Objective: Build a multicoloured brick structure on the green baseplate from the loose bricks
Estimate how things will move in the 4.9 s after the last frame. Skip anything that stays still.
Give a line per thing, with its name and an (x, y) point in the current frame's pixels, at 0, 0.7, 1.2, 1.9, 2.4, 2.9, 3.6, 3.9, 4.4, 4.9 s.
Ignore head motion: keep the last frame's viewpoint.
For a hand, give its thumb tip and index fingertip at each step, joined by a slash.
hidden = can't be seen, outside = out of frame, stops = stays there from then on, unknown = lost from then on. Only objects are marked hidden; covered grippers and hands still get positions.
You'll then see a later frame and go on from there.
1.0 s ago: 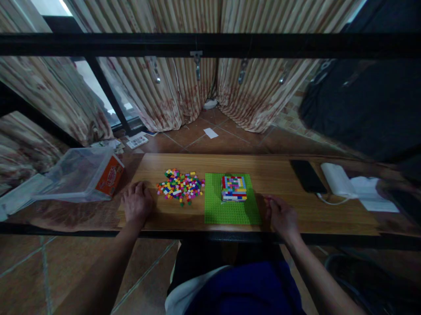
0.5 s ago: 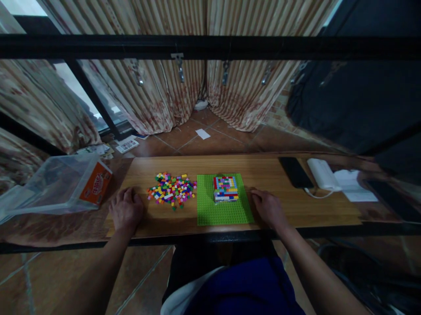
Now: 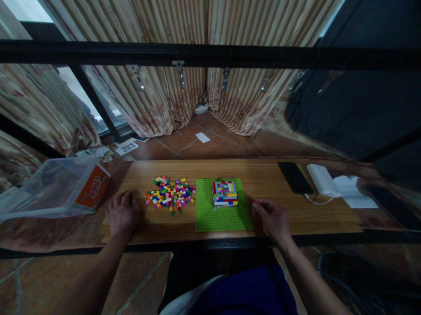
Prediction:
small orange brick: (253, 204) (235, 197) (235, 198) (250, 200) (252, 196) (250, 200) (241, 202) (236, 202) (230, 195) (232, 195)
right hand: (253, 203)/(255, 203) (236, 198)/(235, 199) (236, 197)/(236, 199) (252, 200)/(250, 201) (256, 201)/(254, 198) (251, 201)/(249, 200) (240, 202)/(240, 201) (237, 201)/(235, 200) (233, 198)/(232, 197) (231, 197)/(235, 197)

